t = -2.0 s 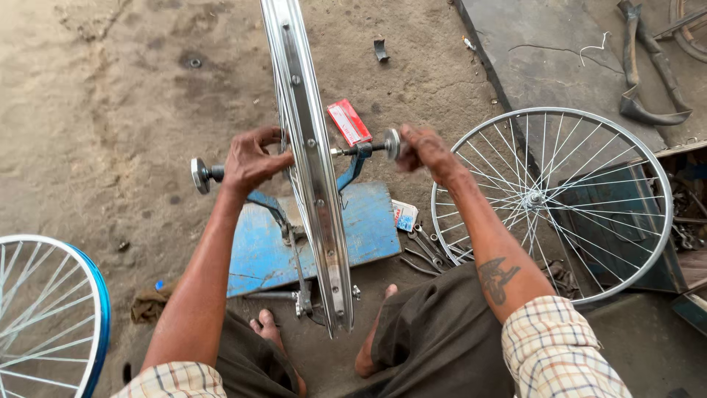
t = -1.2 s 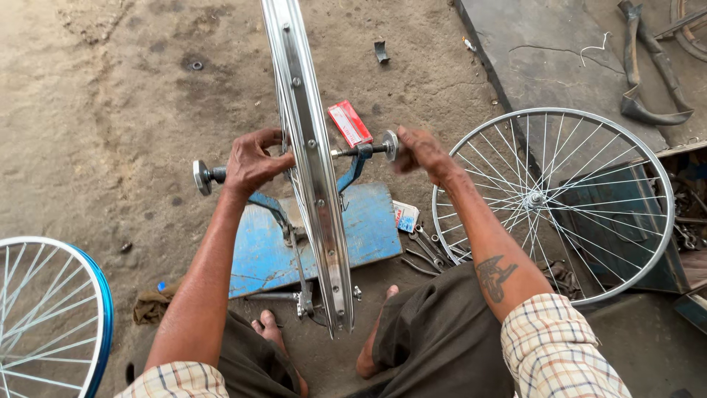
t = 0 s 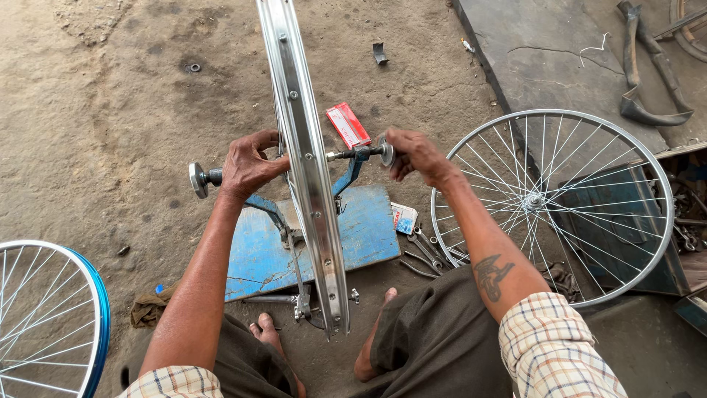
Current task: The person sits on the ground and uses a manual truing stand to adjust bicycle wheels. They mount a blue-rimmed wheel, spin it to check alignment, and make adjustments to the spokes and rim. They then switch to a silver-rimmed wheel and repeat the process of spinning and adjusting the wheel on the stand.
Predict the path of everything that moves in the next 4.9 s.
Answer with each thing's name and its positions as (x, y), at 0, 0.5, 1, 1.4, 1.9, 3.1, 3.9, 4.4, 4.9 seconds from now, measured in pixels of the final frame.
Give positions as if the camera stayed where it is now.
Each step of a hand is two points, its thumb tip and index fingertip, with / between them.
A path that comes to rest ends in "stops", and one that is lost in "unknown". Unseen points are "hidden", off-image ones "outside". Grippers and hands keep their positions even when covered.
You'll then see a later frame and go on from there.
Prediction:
silver-rimmed bicycle wheel: (303, 156) (298, 156) (302, 157) (310, 157) (325, 159) (321, 154) (323, 152) (324, 149) (316, 161)
left hand: (295, 158)/(284, 139) (295, 159)/(283, 138) (295, 161)/(284, 140) (292, 161)/(285, 139) (294, 165)/(277, 135) (269, 142)/(272, 146) (291, 161)/(288, 165) (276, 159)/(282, 163) unknown
right hand: (390, 132)/(387, 147) (391, 133)/(377, 135) (389, 139)/(381, 135) (388, 139)/(380, 135) (393, 127)/(386, 142) (399, 141)/(404, 145) (354, 155)/(352, 148) (343, 140)/(354, 145) (408, 197)/(394, 186)

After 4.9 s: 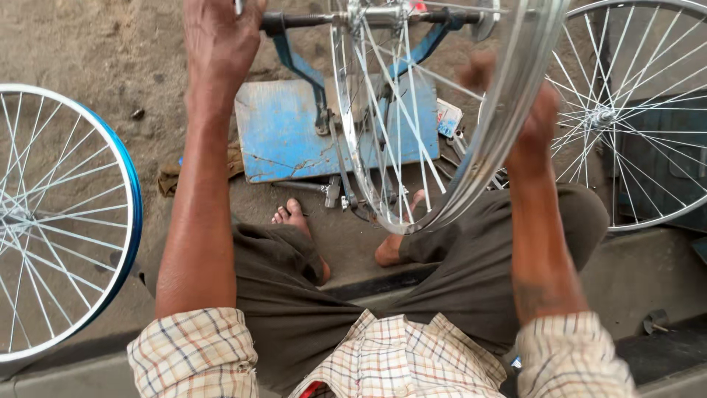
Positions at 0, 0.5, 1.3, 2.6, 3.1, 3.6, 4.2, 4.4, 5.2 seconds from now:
silver-rimmed bicycle wheel: (382, 17) (379, 37) outside stops
truing stand clamp screw with silver knob: (482, 17) (482, 17) (451, 33) (436, 35) (442, 22) (443, 16) (446, 9) (427, 22) (438, 17)
truing stand clamp screw with silver knob: (243, 31) (252, 42) (254, 45) (267, 39) (270, 21) (272, 18) (273, 11) (253, 29) (272, 14)
right hand: (493, 83)/(474, 67) (482, 171)/(477, 157) (452, 10)/(469, 28) (446, 10)/(443, 7) (447, 10)/(443, 4) outside (448, 2)/outside (439, 16)/(442, 14) outside

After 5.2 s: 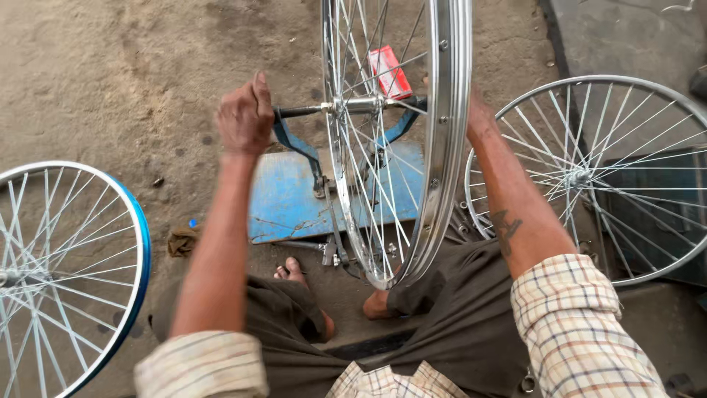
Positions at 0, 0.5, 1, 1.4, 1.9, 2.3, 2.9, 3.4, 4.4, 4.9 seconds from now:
truing stand clamp screw with silver knob: (421, 104) (426, 98) (425, 94) (427, 94) (425, 99) (439, 91) (438, 86) (443, 94) stops
truing stand clamp screw with silver knob: (276, 113) (278, 106) (276, 103) (276, 101) (277, 108) (281, 99) (276, 96) (272, 100) (268, 98) (275, 99)
left hand: (262, 74)/(257, 108) (263, 65)/(260, 89) (258, 60)/(258, 87) (255, 60)/(257, 90) (258, 72)/(257, 96) (258, 60)/(261, 89) (258, 58)/(260, 85) (251, 59)/(261, 88) (255, 54)/(254, 89) (257, 61)/(262, 95)
right hand: (427, 88)/(430, 85) (433, 63)/(432, 59) (432, 73)/(428, 67) (425, 71)/(424, 71) (425, 70)/(425, 67) (432, 60)/(430, 59) (434, 61)/(430, 59) (441, 67)/(433, 72) (440, 75)/(440, 81) (445, 74)/(442, 88)

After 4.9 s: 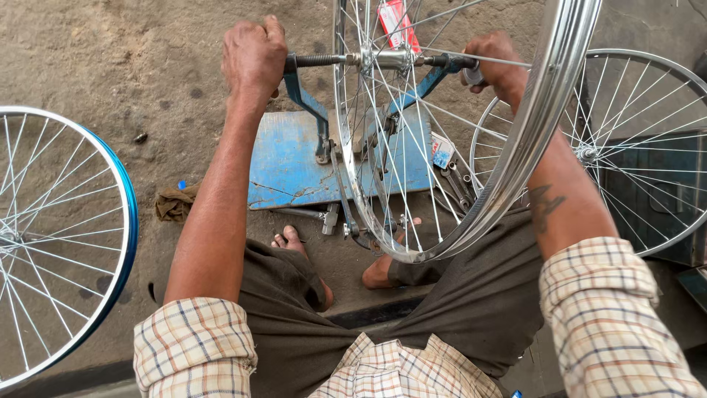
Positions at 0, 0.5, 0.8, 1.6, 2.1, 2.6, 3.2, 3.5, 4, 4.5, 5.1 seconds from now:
silver-rimmed bicycle wheel: (391, 60) (391, 60) (391, 60) (454, 106) (421, 93) (395, 81) (396, 94) (384, 74) (384, 72) (398, 85) (388, 48)
truing stand clamp screw with silver knob: (470, 66) (470, 69) (468, 61) (473, 71) (477, 80) stops
truing stand clamp screw with silver knob: (287, 63) (298, 63) (298, 57) (274, 79) stops
left hand: (268, 18)/(272, 58) (277, 31)/(270, 49) (271, 37)/(264, 34) (348, 214)/(345, 210) (342, 204)/(340, 219) (340, 215)/(338, 211) (344, 220)/(334, 212) (342, 210)/(340, 216) (348, 218)/(340, 218) (342, 214)/(342, 220) (341, 207)/(343, 211)
right hand: (468, 44)/(464, 59) (473, 40)/(463, 54) (474, 42)/(463, 51) (546, 129)/(472, 106) (428, 208)/(425, 168) (424, 226)/(423, 220) (515, 169)/(472, 145) (431, 237)/(422, 222) (426, 239)/(422, 224) (488, 216)/(455, 196) (406, 256)/(399, 245)

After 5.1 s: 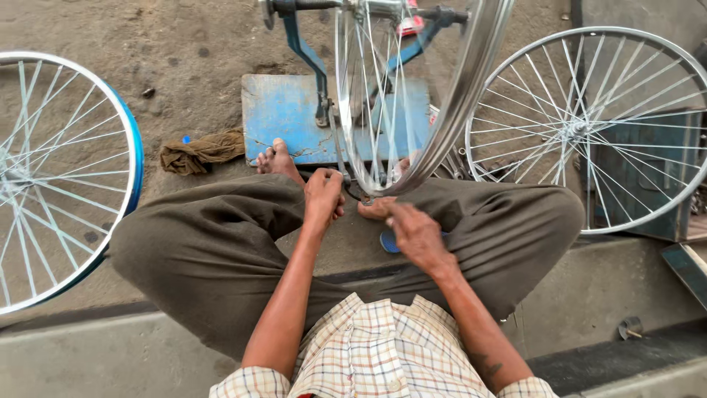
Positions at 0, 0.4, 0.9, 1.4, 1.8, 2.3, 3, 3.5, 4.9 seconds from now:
silver-rimmed bicycle wheel: (382, 9) (382, 16) (384, 26) (386, 26) (379, 32) (383, 35) (375, 37) (382, 36) (379, 22)
truing stand clamp screw with silver knob: (463, 18) (463, 18) (463, 18) (463, 18) (463, 18) (463, 18) (463, 18) (463, 18) (437, 26)
truing stand clamp screw with silver knob: (272, 7) (272, 7) (272, 7) (272, 7) (272, 7) (272, 7) (272, 7) (272, 7) (293, 19)
left hand: (335, 172)/(336, 176) (334, 171)/(337, 188) (340, 175)/(323, 172) (327, 175)/(327, 175) (333, 174)/(337, 181) (340, 173)/(346, 180) (349, 177)/(353, 179) (348, 179)/(355, 183) outside/(271, 13)
right hand: (394, 215)/(388, 204) (404, 202)/(402, 199) (432, 177)/(425, 182) (402, 215)/(404, 214) (413, 204)/(412, 204) (460, 186)/(440, 160) (426, 167)/(460, 115) (407, 176)/(447, 117) (454, 24)/(457, 17)

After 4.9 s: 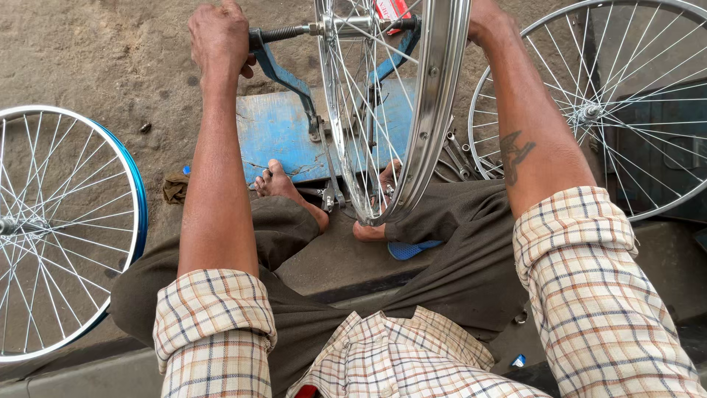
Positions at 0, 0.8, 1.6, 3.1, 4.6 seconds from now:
truing stand clamp screw with silver knob: (415, 24) (417, 24) (417, 30) (403, 25) (396, 26)
right hand: (436, 19)/(439, 10) (435, 18)/(439, 6) (433, 6)/outside (429, 21)/(436, 5) outside/(433, 7)

